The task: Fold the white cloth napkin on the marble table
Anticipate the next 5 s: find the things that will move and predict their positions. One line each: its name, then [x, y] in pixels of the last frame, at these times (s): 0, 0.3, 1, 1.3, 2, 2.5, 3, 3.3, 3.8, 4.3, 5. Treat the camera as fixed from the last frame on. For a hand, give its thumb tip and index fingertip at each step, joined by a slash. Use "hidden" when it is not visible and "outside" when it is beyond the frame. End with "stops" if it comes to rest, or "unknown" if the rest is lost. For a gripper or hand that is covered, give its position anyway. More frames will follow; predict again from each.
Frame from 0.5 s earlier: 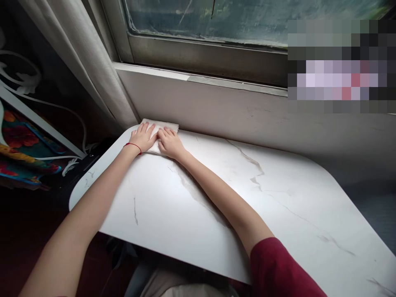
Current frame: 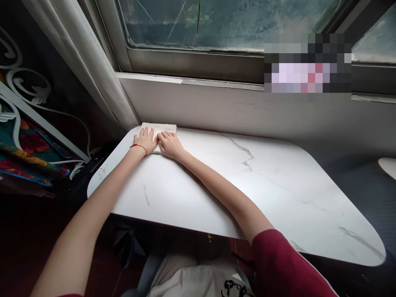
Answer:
folded white cloth napkin: [157, 138] [134, 166] [137, 162] [167, 134] [170, 132] [173, 145] [173, 188] [175, 188] [176, 187] [196, 155] [202, 140]
left hand: [156, 137]/[152, 129] [129, 168]/[126, 155] [135, 163]/[131, 150] [167, 135]/[161, 129] [169, 133]/[165, 125] [171, 149]/[166, 138] [171, 193]/[168, 174] [171, 193]/[169, 174] [174, 191]/[172, 173] [192, 158]/[188, 146] [202, 142]/[198, 132]
right hand: [160, 142]/[157, 140] [136, 174]/[134, 167] [136, 174]/[134, 161] [169, 142]/[168, 137] [174, 139]/[172, 135] [178, 156]/[176, 151] [172, 211]/[175, 190] [171, 213]/[175, 190] [174, 207]/[176, 189] [193, 168]/[194, 158] [206, 150]/[203, 141]

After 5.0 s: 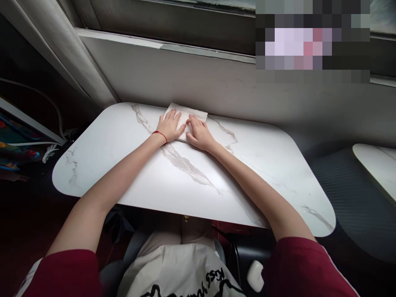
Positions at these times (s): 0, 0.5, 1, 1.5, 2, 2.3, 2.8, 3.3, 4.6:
folded white cloth napkin: [184, 124] [201, 160] [212, 184] [224, 141] [225, 133] [225, 135] [243, 175] [250, 184] [257, 133]
left hand: [184, 126]/[180, 114] [196, 165]/[199, 150] [205, 168]/[203, 166] [216, 133]/[214, 130] [220, 127]/[219, 117] [219, 131]/[224, 119] [235, 170]/[243, 153] [240, 197]/[248, 162] [251, 133]/[253, 120]
right hand: [188, 134]/[185, 125] [197, 176]/[198, 165] [199, 180]/[216, 176] [219, 139]/[223, 132] [226, 134]/[228, 122] [227, 135]/[229, 124] [241, 174]/[242, 157] [246, 183]/[248, 163] [252, 130]/[255, 121]

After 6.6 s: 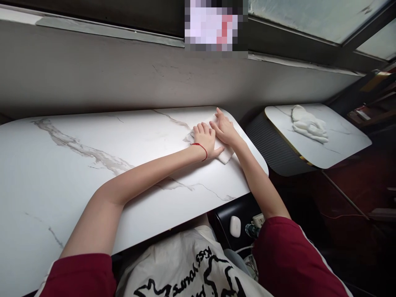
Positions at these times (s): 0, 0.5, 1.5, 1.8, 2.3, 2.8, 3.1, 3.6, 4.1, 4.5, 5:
folded white cloth napkin: [213, 141] [255, 185] [242, 156] [224, 132] [207, 120] [207, 121] [208, 121] [208, 125] [209, 173] [204, 178] [176, 138]
left hand: [223, 147]/[210, 129] [247, 199]/[246, 170] [234, 170]/[235, 151] [216, 143]/[217, 130] [200, 125]/[201, 116] [202, 128]/[200, 117] [202, 128]/[200, 118] [202, 131]/[200, 123] [213, 186]/[209, 171] [208, 191]/[202, 175] [171, 146]/[167, 134]
right hand: [210, 122]/[214, 109] [246, 168]/[267, 151] [237, 144]/[242, 130] [218, 123]/[222, 112] [204, 110]/[208, 105] [203, 111]/[207, 101] [203, 111]/[202, 104] [203, 115]/[200, 111] [205, 165]/[201, 148] [199, 171]/[196, 150] [167, 131]/[170, 118]

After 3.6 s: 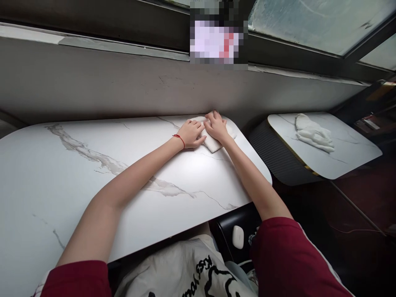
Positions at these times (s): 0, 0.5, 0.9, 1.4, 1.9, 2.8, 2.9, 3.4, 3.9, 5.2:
folded white cloth napkin: [211, 132] [211, 180] [206, 185] [179, 144] [164, 133] [165, 141] [167, 148] [150, 215] [131, 207] [94, 146]
left hand: [205, 138]/[203, 130] [215, 194]/[211, 179] [210, 198]/[204, 182] [174, 152]/[170, 140] [157, 136]/[153, 128] [158, 149]/[153, 139] [159, 157]/[154, 147] [140, 207]/[136, 205] [118, 200]/[114, 180] [79, 152]/[78, 140]
right hand: [206, 122]/[203, 119] [207, 172]/[203, 155] [201, 178]/[198, 157] [170, 138]/[174, 125] [154, 123]/[158, 115] [157, 134]/[162, 123] [158, 142]/[163, 129] [140, 219]/[149, 180] [121, 215]/[111, 185] [83, 151]/[84, 135]

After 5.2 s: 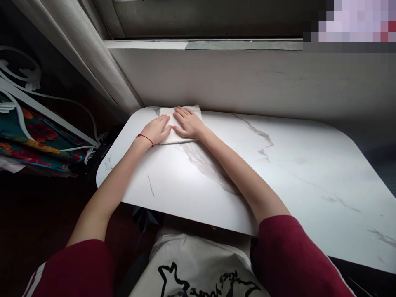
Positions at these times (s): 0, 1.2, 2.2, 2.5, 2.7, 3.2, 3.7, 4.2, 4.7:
folded white cloth napkin: [178, 125] [136, 181] [164, 119] [165, 121] [170, 137] [170, 185] [171, 183] [177, 156] [208, 126]
left hand: [170, 127]/[170, 118] [128, 179]/[127, 172] [160, 119]/[156, 109] [161, 124]/[158, 113] [164, 142]/[160, 127] [166, 196]/[160, 169] [166, 191]/[161, 166] [178, 160]/[168, 145] [207, 127]/[203, 117]
right hand: [172, 127]/[174, 115] [128, 187]/[126, 164] [159, 122]/[157, 109] [160, 126]/[159, 113] [161, 143]/[162, 126] [159, 195]/[157, 169] [160, 193]/[158, 168] [172, 163]/[167, 144] [204, 128]/[202, 115]

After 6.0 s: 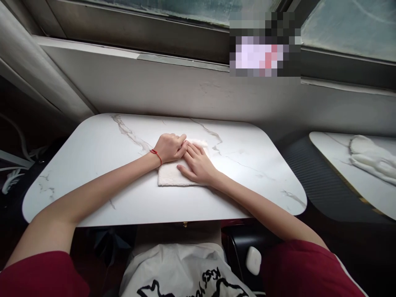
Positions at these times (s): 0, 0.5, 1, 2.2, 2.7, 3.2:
folded white cloth napkin: [183, 163] [190, 179] [186, 157] [192, 133] [194, 134] [219, 165]
left hand: [186, 143]/[181, 144] [194, 157]/[189, 160] [183, 136]/[181, 137] [189, 116]/[188, 114] [189, 118]/[189, 120] [217, 146]/[215, 146]
right hand: [177, 166]/[176, 150] [182, 181]/[186, 162] [178, 159]/[177, 144] [189, 131]/[184, 123] [190, 133]/[186, 124] [218, 162]/[210, 148]

